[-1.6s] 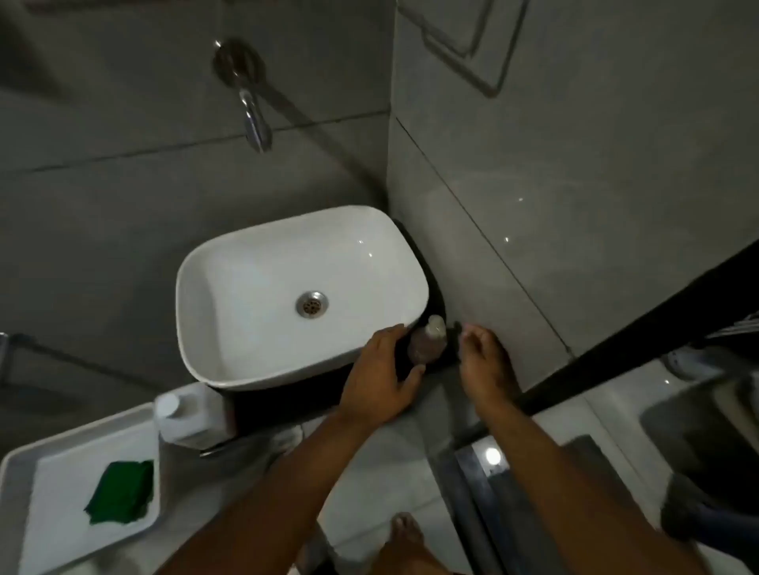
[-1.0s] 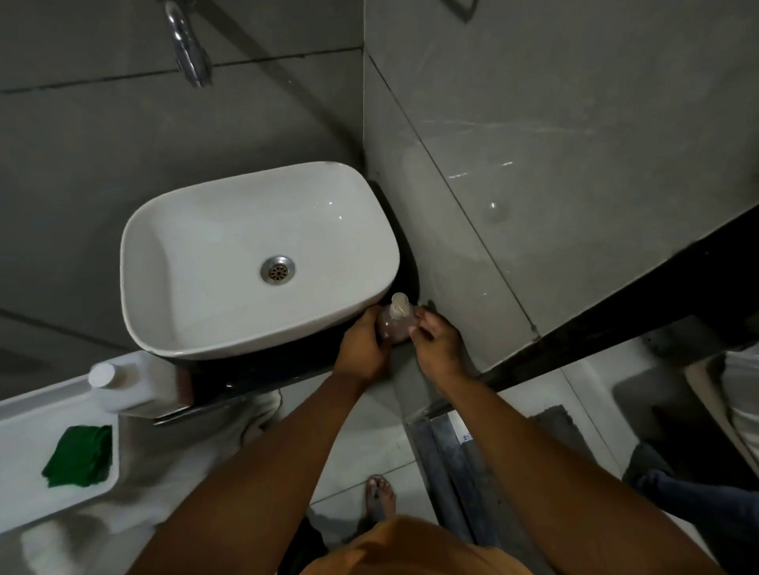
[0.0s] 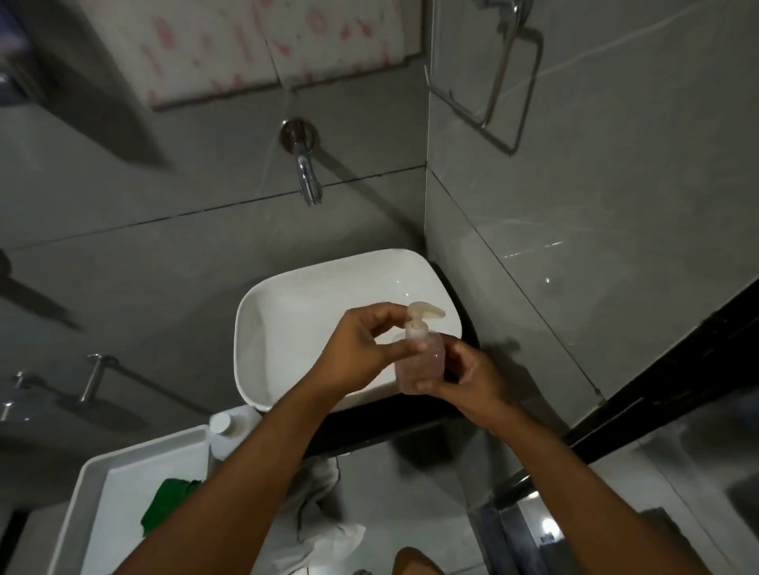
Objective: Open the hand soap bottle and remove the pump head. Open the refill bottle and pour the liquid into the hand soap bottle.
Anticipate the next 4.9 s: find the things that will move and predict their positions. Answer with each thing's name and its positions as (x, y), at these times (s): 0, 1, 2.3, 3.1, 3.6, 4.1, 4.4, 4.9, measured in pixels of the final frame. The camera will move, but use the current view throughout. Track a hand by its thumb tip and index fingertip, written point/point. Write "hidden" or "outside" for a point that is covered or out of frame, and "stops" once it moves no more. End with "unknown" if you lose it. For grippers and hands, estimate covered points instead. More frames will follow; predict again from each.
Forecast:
clear pink hand soap bottle: (420, 364) (403, 369) (452, 376) (449, 392) (460, 383) (456, 382) (455, 384) (445, 389)
white pump head with tube: (419, 322) (378, 300) (345, 426) (346, 435) stops
left hand: (424, 342)/(422, 323) (389, 317)/(384, 301) (330, 468)/(353, 472) (447, 421)/(439, 396) (452, 398)/(452, 381) (451, 399)/(450, 382) (448, 413)/(444, 391) (275, 509)/(254, 493)
right hand: (409, 386)/(418, 334) (394, 392)/(408, 338) (454, 404)/(453, 359) (456, 421)/(455, 378) (473, 404)/(470, 373) (472, 404)/(470, 375) (470, 406)/(481, 386) (350, 450)/(348, 444)

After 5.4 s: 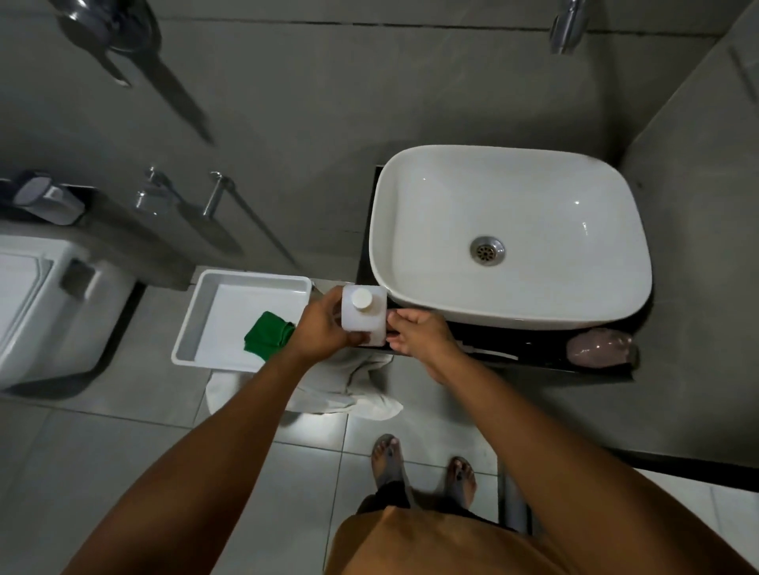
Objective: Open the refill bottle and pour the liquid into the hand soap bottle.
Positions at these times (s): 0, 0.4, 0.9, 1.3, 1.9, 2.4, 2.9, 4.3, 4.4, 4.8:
clear pink hand soap bottle: (600, 349) (600, 349) (600, 349) (600, 349) (600, 349) (600, 349) (600, 349) (609, 352) (613, 353) (644, 344)
white rectangular refill bottle: (364, 315) (396, 293) (429, 265) (429, 273) (419, 279) (403, 284) (330, 304) (406, 309) (410, 309) (460, 293)
small white screw cap: (363, 299) (399, 250) (453, 212) (449, 225) (444, 240) (455, 202) (411, 348) hidden hidden (432, 345)
left hand: (365, 344)/(356, 297) (403, 319)/(387, 261) (430, 293)/(416, 242) (431, 303)/(416, 247) (420, 310)/(412, 256) (410, 314)/(398, 248) (337, 335)/(325, 280) (412, 352)/(410, 290) (417, 353)/(415, 290) (466, 337)/(468, 264)
right hand: (389, 315)/(384, 315) (412, 231)/(416, 242) (430, 236)/(421, 182) (424, 230)/(414, 210) (444, 248)/(403, 235) (448, 219)/(424, 182) (405, 355)/(412, 340) (571, 354)/(621, 353) (576, 356)/(629, 352) (584, 355)/(658, 323)

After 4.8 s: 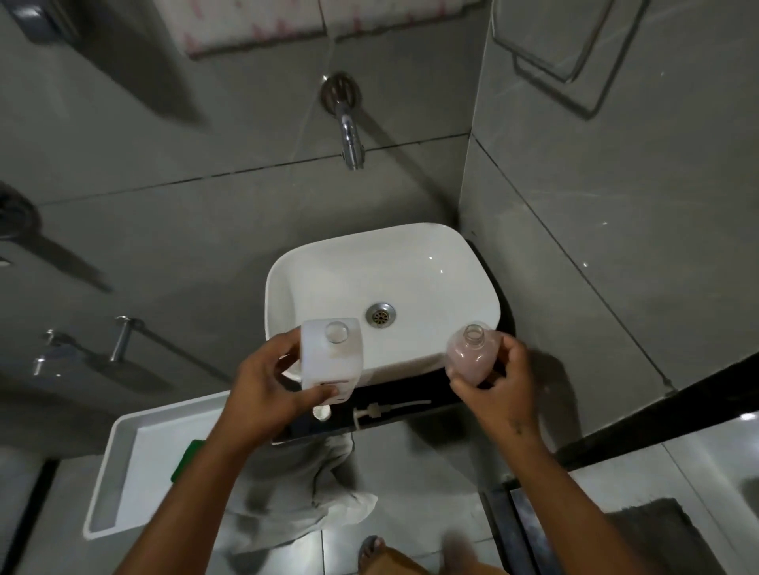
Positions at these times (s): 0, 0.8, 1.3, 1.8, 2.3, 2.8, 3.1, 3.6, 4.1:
clear pink hand soap bottle: (472, 354) (418, 340) (415, 340) (417, 341) (415, 339) (412, 336) stops
white rectangular refill bottle: (331, 359) (325, 310) (326, 306) (325, 303) (327, 302) (327, 299) (328, 296) (328, 291) (326, 289)
left hand: (336, 395)/(322, 334) (318, 344)/(320, 261) (312, 338)/(320, 256) (307, 335)/(320, 253) (305, 331)/(321, 251) (300, 329)/(323, 251) (300, 325)/(324, 246) (297, 320)/(324, 243) (296, 319)/(323, 241)
right hand: (445, 378)/(484, 335) (396, 372)/(418, 313) (393, 373)/(415, 313) (392, 373)/(416, 313) (392, 370)/(415, 312) (391, 367)/(412, 308) stops

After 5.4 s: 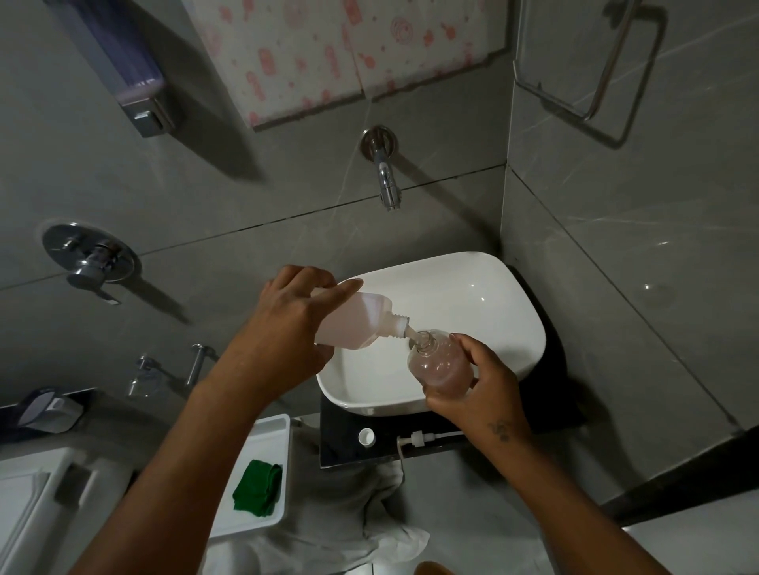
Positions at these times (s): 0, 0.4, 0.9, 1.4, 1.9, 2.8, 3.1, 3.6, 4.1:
clear pink hand soap bottle: (440, 363) (441, 365) (441, 366) (439, 366) (438, 366) (438, 362) (440, 362) (466, 378) (478, 385)
white rectangular refill bottle: (356, 320) (354, 321) (353, 322) (352, 320) (352, 319) (360, 319) (350, 322) (251, 424) (272, 429)
left hand: (327, 349)/(352, 280) (327, 348)/(352, 280) (325, 349)/(350, 279) (325, 354)/(350, 283) (326, 353)/(350, 285) (335, 352)/(356, 285) (349, 360)/(347, 291) (285, 448)/(278, 405) (305, 452)/(301, 410)
right hand: (424, 390)/(447, 337) (424, 392)/(447, 339) (424, 394)/(446, 341) (423, 394)/(445, 340) (422, 394)/(443, 340) (423, 390)/(443, 336) (426, 391)/(445, 340) (453, 414)/(468, 358) (465, 419)/(482, 364)

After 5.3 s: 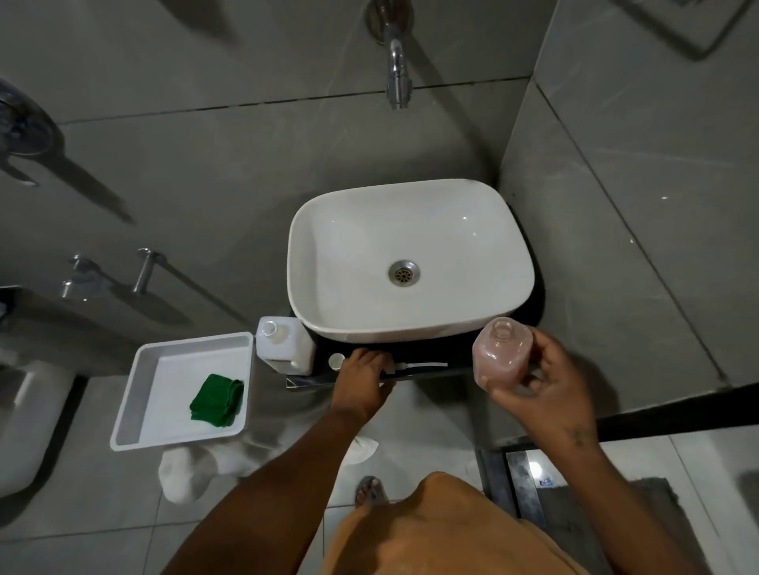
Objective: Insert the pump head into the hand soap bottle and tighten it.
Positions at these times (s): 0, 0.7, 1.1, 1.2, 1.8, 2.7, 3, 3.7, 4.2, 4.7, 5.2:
clear pink hand soap bottle: (502, 353) (467, 346) (449, 337) (448, 336) (431, 322) (443, 310) (443, 313) (447, 317) stops
white pump head with tube: (391, 368) (358, 277) (401, 253) (403, 259) (421, 282) (442, 258) (435, 265) (442, 266) (446, 266) (442, 275) (438, 272)
left hand: (392, 378)/(390, 357) (364, 292)/(362, 260) (399, 273)/(413, 238) (401, 276)/(419, 245) (417, 304)/(454, 276) (448, 276)/(447, 254) (443, 283)/(441, 263) (454, 290)/(458, 257) (466, 301)/(452, 270) (451, 293)/(454, 256) (445, 293)/(442, 260)
right hand: (481, 393)/(509, 334) (446, 382)/(476, 321) (431, 373)/(455, 314) (430, 370)/(453, 312) (411, 354)/(437, 304) (422, 338)/(452, 278) (422, 342)/(451, 282) (425, 344)/(457, 285) (425, 348)/(456, 289) stops

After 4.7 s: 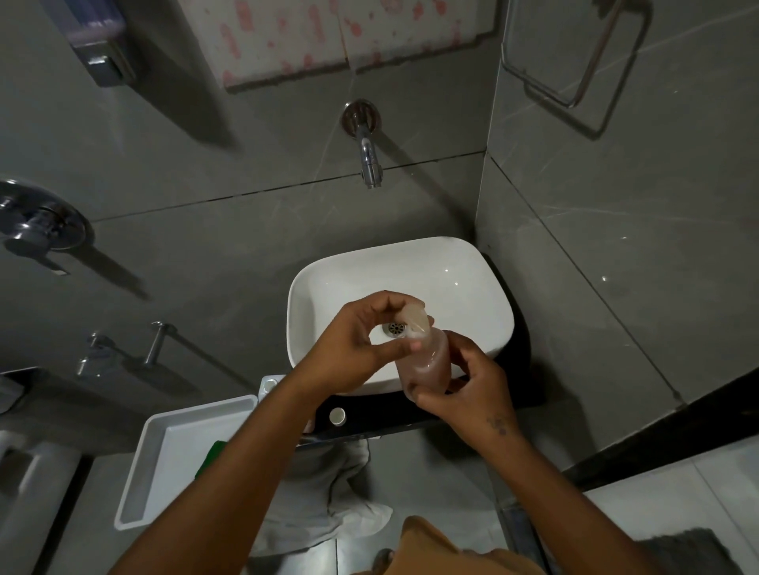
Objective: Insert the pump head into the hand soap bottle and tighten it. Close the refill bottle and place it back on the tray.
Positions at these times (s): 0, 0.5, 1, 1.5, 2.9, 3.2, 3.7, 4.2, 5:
clear pink hand soap bottle: (423, 364) (423, 363) (423, 353) (422, 352) (498, 387) (506, 383) (513, 376) (508, 380) (508, 380)
white pump head with tube: (415, 322) (414, 320) (411, 312) (416, 304) (510, 361) (513, 360) (519, 355) (520, 363) (520, 363)
white rectangular refill bottle: (273, 388) (273, 388) (273, 388) (273, 388) (273, 388) (273, 388) (273, 388) (273, 388) (161, 387)
left hand: (423, 337)/(422, 306) (420, 338)/(416, 310) (381, 317)/(408, 282) (431, 321)/(433, 293) (489, 406)/(483, 366) (497, 397)/(494, 370) (509, 387)/(499, 367) (484, 421)/(462, 398) (309, 408)/(273, 400)
right hand: (405, 388)/(427, 333) (406, 389)/(426, 336) (407, 380)/(427, 328) (406, 378)/(426, 325) (524, 377)/(515, 378) (525, 380)/(524, 379) (527, 375)/(526, 365) (525, 383)/(527, 375) (324, 428)/(341, 411)

